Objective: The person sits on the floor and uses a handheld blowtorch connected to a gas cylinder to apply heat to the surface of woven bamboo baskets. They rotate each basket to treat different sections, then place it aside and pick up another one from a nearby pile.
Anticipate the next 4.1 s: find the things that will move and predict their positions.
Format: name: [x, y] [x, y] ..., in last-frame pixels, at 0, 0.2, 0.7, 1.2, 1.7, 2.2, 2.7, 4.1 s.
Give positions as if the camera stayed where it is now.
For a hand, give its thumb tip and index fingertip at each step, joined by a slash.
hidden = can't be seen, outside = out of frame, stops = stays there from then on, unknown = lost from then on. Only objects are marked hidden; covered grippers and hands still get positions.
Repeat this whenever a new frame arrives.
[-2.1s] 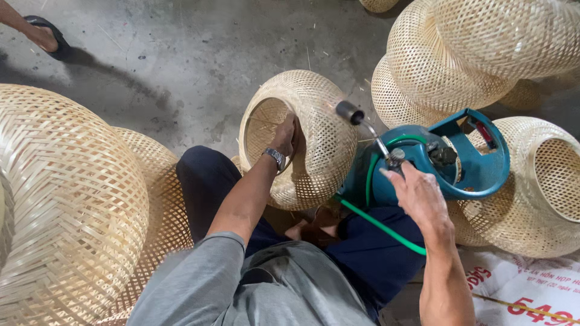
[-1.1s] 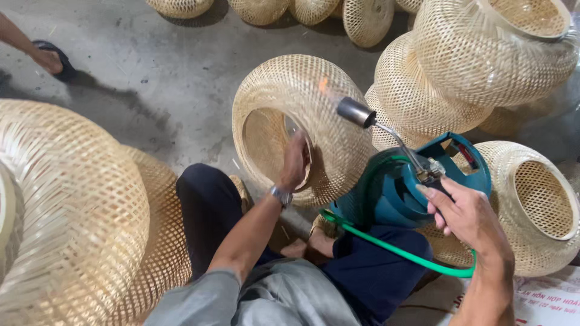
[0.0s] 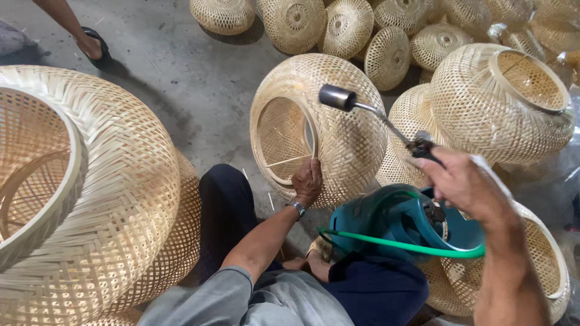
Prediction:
handheld gas blowtorch: [404, 139] [464, 142] [488, 129] [497, 94] [458, 54] [339, 53] [425, 72] [525, 174]
round woven bamboo basket: [318, 129] [322, 126] [322, 120] [324, 123] [325, 131] [318, 130] [304, 120] [321, 98]
left hand: [315, 158]/[315, 165] [308, 155]/[309, 160] [317, 168]/[313, 171] [320, 176]/[314, 176] [324, 183]/[314, 182] [326, 186]/[316, 181] [315, 158]/[302, 157] [261, 143]/[281, 135]
right hand: [418, 161]/[422, 174] [480, 168]/[480, 179] [507, 156]/[510, 174] [518, 119]/[510, 123] [472, 65]/[492, 87] [354, 64]/[384, 83] [441, 79]/[464, 101] [546, 195]/[527, 195]

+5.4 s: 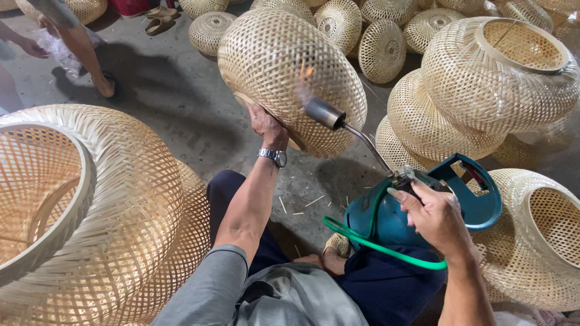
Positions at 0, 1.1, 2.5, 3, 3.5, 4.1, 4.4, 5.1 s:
handheld gas blowtorch: [384, 165] [375, 171] [382, 176] [368, 177] [356, 186] [376, 182] [393, 175] [415, 180]
round woven bamboo basket: [292, 81] [274, 69] [258, 58] [248, 52] [248, 48] [252, 46] [247, 47] [234, 49]
left hand: [254, 103]/[252, 95] [227, 82]/[230, 67] [207, 75]/[216, 61] [202, 73]/[200, 57] [201, 69]/[200, 52] [206, 87]/[217, 74] [200, 95]/[215, 82] [187, 93]/[207, 76]
right hand: [400, 190]/[399, 183] [389, 206]/[385, 197] [382, 208]/[379, 204] [367, 203]/[365, 198] [358, 209]/[355, 212] [378, 206]/[371, 213] [400, 201]/[390, 206] [422, 204]/[411, 212]

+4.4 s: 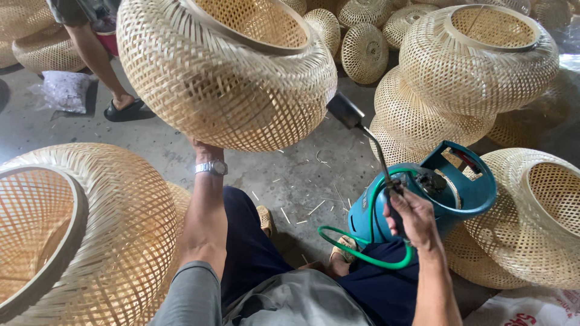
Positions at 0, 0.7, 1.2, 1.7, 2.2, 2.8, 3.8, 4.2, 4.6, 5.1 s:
handheld gas blowtorch: [384, 168] [406, 170] [401, 178] [421, 170] [418, 177] [398, 194] [455, 152] [464, 134] [470, 125] [480, 122]
round woven bamboo basket: [227, 63] [213, 68] [213, 72] [215, 82] [221, 82] [217, 84] [247, 88] [280, 115] [290, 126] [296, 133]
left hand: [187, 117]/[201, 101] [173, 117]/[191, 97] [167, 115]/[182, 94] [171, 120]/[181, 98] [185, 129]/[192, 105] [217, 142]/[219, 120] [197, 117]/[204, 97] [213, 113]/[224, 104] [231, 107]/[242, 98] [242, 105]/[254, 95]
right hand: [394, 193]/[386, 200] [416, 193]/[407, 203] [418, 201]/[412, 213] [435, 189]/[422, 187] [428, 201]/[417, 206] [416, 218]/[406, 225] [478, 173]/[462, 177] [485, 148]/[475, 160] [499, 147]/[488, 164] [502, 140]/[494, 155]

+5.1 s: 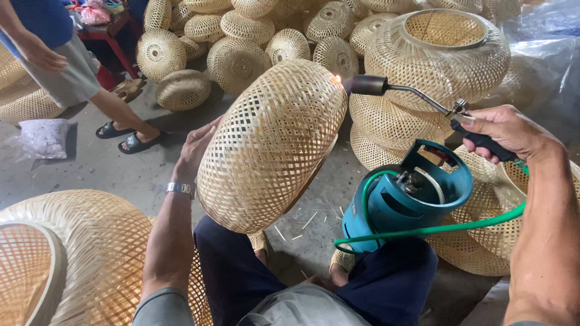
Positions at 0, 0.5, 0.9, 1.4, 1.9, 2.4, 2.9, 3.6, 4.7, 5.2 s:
handheld gas blowtorch: [440, 108] [425, 107] [418, 124] [379, 146] [348, 146] [363, 177] [380, 182] [404, 129] [438, 125] [410, 158]
round woven bamboo basket: [272, 145] [270, 146] [267, 134] [261, 117] [246, 120] [244, 113] [241, 113] [261, 127] [237, 121] [236, 109]
left hand: [215, 127]/[227, 115] [226, 125]/[237, 115] [223, 122]/[228, 111] [219, 118]/[217, 108] [227, 124]/[217, 112] [209, 121]/[205, 110] [196, 123]/[199, 109] [197, 144]/[213, 133] [208, 166]/[220, 157] [205, 159]/[212, 149]
right hand: [464, 121]/[461, 137] [450, 122]/[460, 143] [437, 148]/[441, 164] [405, 165]/[402, 169] [371, 164]/[368, 154] [382, 202]/[379, 201] [395, 207]/[394, 210] [427, 145]/[428, 164] [460, 144]/[456, 157] [431, 181]/[431, 195]

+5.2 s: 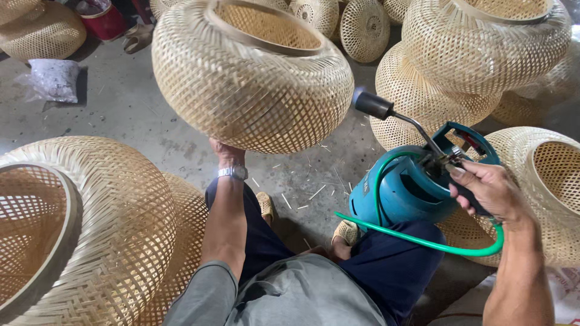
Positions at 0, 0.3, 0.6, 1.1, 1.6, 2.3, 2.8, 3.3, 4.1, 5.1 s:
handheld gas blowtorch: [435, 148] [427, 144] [427, 142] [413, 156] [420, 157] [493, 121] [511, 110] [452, 115] [455, 160] outside
round woven bamboo basket: [253, 72] [257, 80] [253, 75] [244, 70] [238, 74] [291, 109] [314, 130] [311, 97] [278, 73] outside
left hand: [215, 123]/[224, 114] [219, 121]/[225, 113] [208, 123]/[218, 111] [198, 122]/[211, 107] [192, 120]/[205, 107] [213, 111]/[229, 100] [278, 98]/[286, 102] [268, 83]/[277, 89] [227, 96]/[232, 84] outside
right hand: [453, 173]/[449, 187] [447, 169]/[443, 186] [447, 169]/[440, 182] [440, 178]/[432, 191] [446, 175]/[436, 183] [523, 141]/[508, 148] [548, 126]/[529, 135] [482, 144]/[482, 157] [473, 186]/[463, 188] outside

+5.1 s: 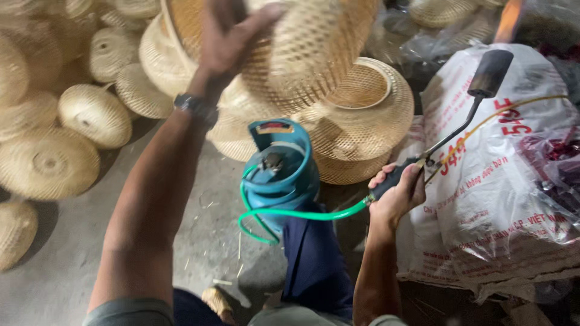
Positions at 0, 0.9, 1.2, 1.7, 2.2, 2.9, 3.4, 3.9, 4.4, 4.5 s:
handheld gas blowtorch: [444, 142] [426, 140] [420, 139] [411, 132] [404, 130] [401, 126] [359, 114] [345, 115] [284, 120] [268, 134]
round woven bamboo basket: [276, 32] [356, 59] [356, 69] [371, 78] [362, 62] [372, 57] [362, 66] stops
round woven bamboo basket: [172, 59] [172, 59] [172, 59] [172, 59] [172, 59] [172, 59] [196, 41] [189, 51] [133, 155] [142, 186]
left hand: [275, 14]/[266, 5] [376, 74]/[366, 59] [381, 70]/[369, 59] [360, 89]/[357, 58] [362, 78]/[351, 62] [330, 73]/[323, 42] [241, 69]/[212, 29] [225, 81]/[203, 46] [184, 172]/[141, 154] [195, 194]/[155, 179]
right hand: [416, 164]/[406, 163] [402, 168]/[392, 165] [396, 169]/[386, 169] [387, 161]/[386, 150] [382, 163]/[380, 149] [378, 157]/[379, 148] [348, 147]/[348, 135] [339, 146]/[337, 134] [284, 154]/[283, 146] [271, 164]/[271, 163]

